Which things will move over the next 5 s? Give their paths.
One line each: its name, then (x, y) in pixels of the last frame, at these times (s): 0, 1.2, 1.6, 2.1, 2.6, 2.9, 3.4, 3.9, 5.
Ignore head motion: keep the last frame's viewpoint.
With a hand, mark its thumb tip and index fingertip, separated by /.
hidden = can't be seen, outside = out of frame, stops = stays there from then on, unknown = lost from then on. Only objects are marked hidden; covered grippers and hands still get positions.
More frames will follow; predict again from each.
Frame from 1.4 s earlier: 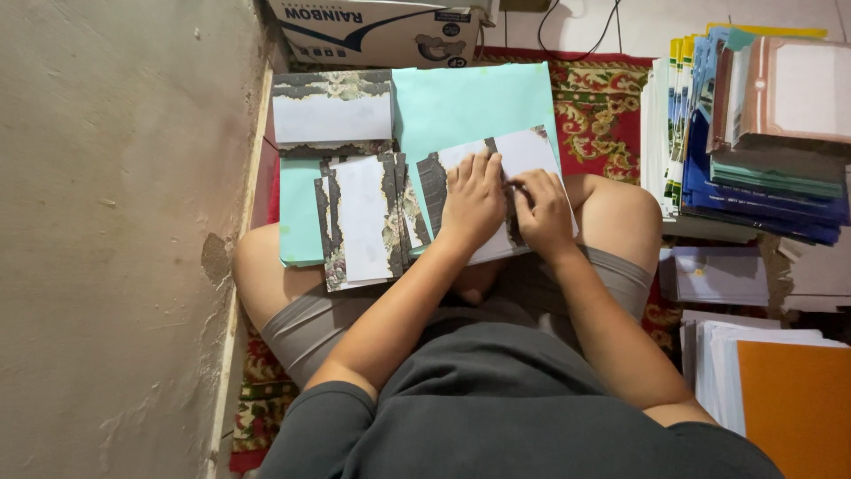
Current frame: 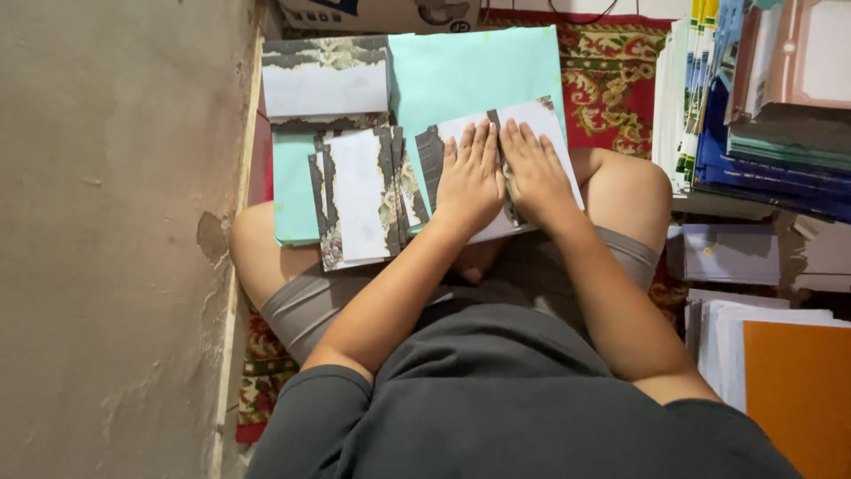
left hand: (498, 170)/(494, 129) (500, 174)/(496, 131) (502, 158)/(496, 113) (484, 159)/(493, 132) (466, 129)/(475, 122) (477, 128)/(481, 148) (472, 125)/(482, 131) (461, 125)/(470, 120) (442, 109)/(458, 117)
right hand: (514, 175)/(501, 131) (511, 167)/(498, 126) (520, 196)/(509, 152) (510, 177)/(502, 135) (532, 123)/(517, 137) (520, 137)/(512, 139) (520, 135)/(506, 144) (510, 152)/(497, 142) (541, 156)/(531, 144)

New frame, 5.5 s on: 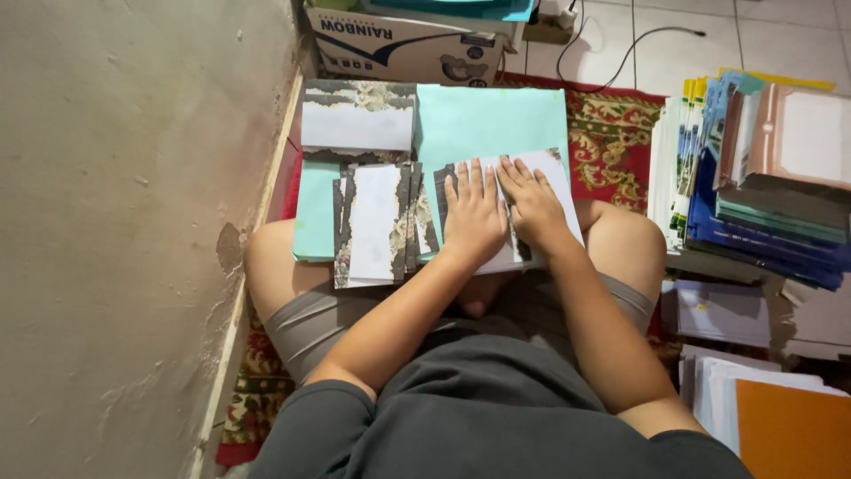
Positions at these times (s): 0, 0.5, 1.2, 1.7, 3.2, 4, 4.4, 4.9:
white invitation card with dark floral border: (481, 216) (485, 216) (482, 215) (480, 216) (376, 221) stops
left hand: (503, 204)/(491, 170) (506, 206)/(492, 168) (507, 206)/(497, 168) (503, 207)/(497, 170) (435, 293)/(426, 247) (523, 229)/(518, 189) stops
right hand: (518, 201)/(496, 167) (531, 245)/(516, 205) (528, 237)/(516, 197) (519, 215)/(511, 176) (534, 225)/(530, 193) (538, 223)/(579, 197) (548, 233)/(573, 195) (527, 244)/(542, 199)

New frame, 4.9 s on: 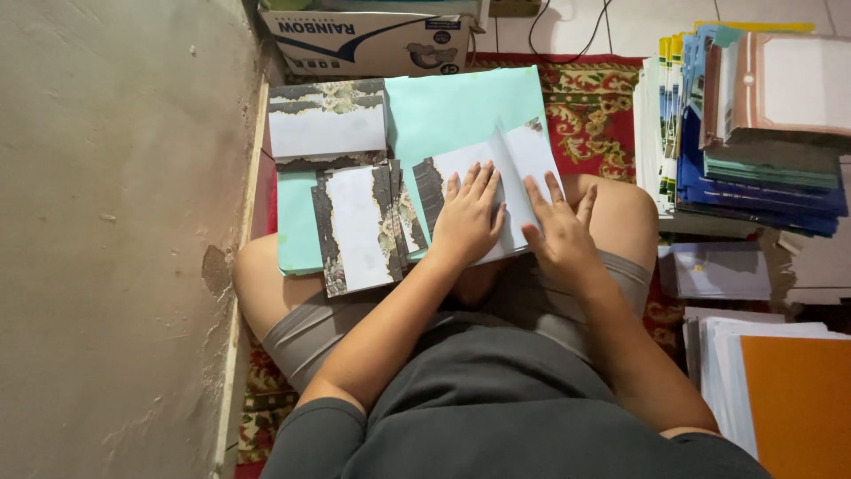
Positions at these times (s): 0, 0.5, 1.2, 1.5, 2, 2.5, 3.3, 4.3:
white invitation card with dark floral border: (481, 200) (469, 200) stops
left hand: (504, 208)/(498, 173) (447, 178)/(441, 142) (496, 180)/(487, 139) (493, 182)/(485, 139) (490, 176)/(478, 135) (488, 175)/(468, 139) (486, 175)/(472, 137) (495, 204)/(485, 163)
right hand: (514, 228)/(525, 179) (502, 243)/(495, 206) (518, 220)/(503, 180) (510, 205)/(496, 168) (521, 230)/(504, 191) (509, 205)/(490, 168) (519, 222)/(505, 183) (509, 205)/(497, 170)

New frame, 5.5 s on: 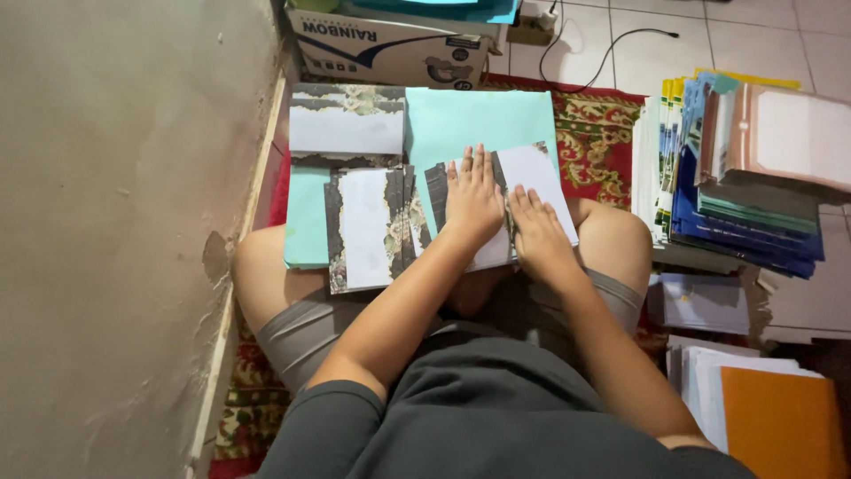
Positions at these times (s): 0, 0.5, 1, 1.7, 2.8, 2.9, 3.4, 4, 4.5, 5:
left hand: (498, 193)/(488, 156) (495, 185)/(480, 148) (504, 193)/(491, 156) (497, 190)/(485, 157) (503, 195)/(492, 160) (502, 188)/(487, 153) (508, 235)/(505, 195) (501, 224)/(501, 186) (514, 238)/(525, 210) (487, 253)/(514, 220)
right hand: (523, 235)/(511, 195) (521, 239)/(507, 198) (518, 226)/(508, 186) (525, 229)/(509, 191) (510, 193)/(498, 158) (517, 221)/(506, 182) (506, 191)/(495, 157) (515, 212)/(503, 177) (527, 212)/(521, 188) (534, 212)/(527, 193)

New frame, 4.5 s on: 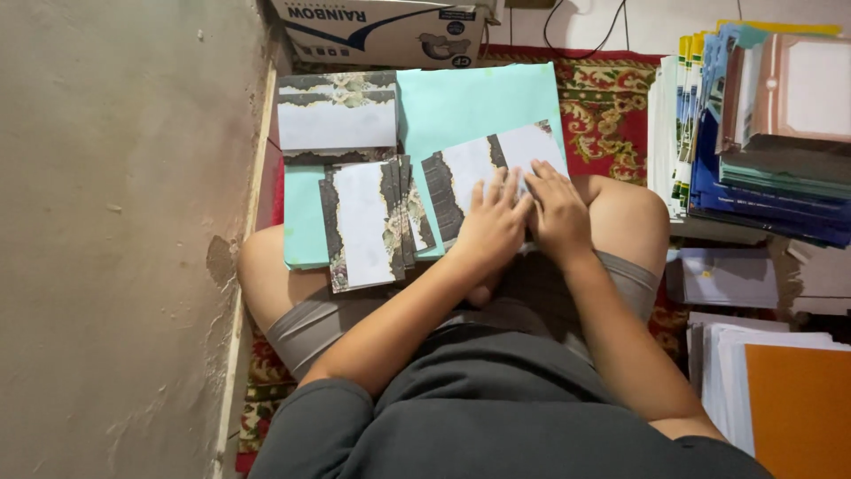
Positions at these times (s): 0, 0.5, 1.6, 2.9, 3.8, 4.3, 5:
white invitation card with dark floral border: (477, 198) (470, 204) (364, 232) stops
white invitation card with dark floral border: hidden hidden (502, 188) (489, 196) (487, 201) (482, 198) (477, 198)
left hand: (519, 226)/(529, 197) (491, 243)/(518, 208) (524, 216)/(518, 174) (535, 196)/(509, 169) (531, 193)/(509, 173) (494, 186)/(493, 166) (507, 187)/(503, 147)
right hand: (531, 198)/(524, 174) (539, 198)/(530, 179) (538, 197)/(544, 172) (545, 225)/(539, 198) (518, 253)/(529, 207) (528, 268)/(527, 205) (530, 229)/(516, 195)

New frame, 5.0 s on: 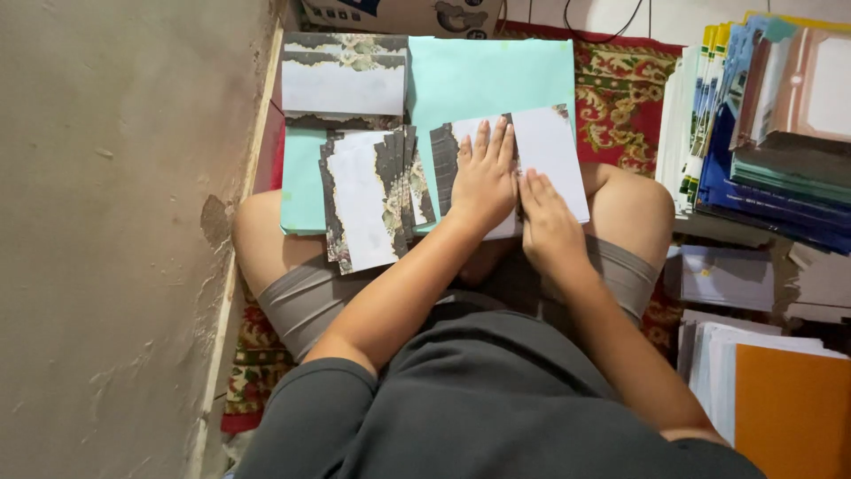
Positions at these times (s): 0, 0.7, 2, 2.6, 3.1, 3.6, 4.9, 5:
white invitation card with dark floral border: (481, 180) (480, 179) (479, 180) (482, 180) (481, 181) (481, 181) (378, 187) (376, 190)
left hand: (513, 171)/(512, 129) (510, 152)/(506, 113) (510, 152)/(490, 113) (521, 135)/(514, 98) (512, 176)/(499, 139) (527, 238)/(532, 190) (408, 257)/(412, 229) (443, 241)/(448, 205)
right hand: (532, 216)/(521, 180) (527, 194)/(518, 153) (531, 212)/(521, 171) (538, 212)/(531, 169) (510, 147)/(507, 114) (520, 240)/(533, 195) (541, 200)/(549, 186) (551, 192)/(573, 166)

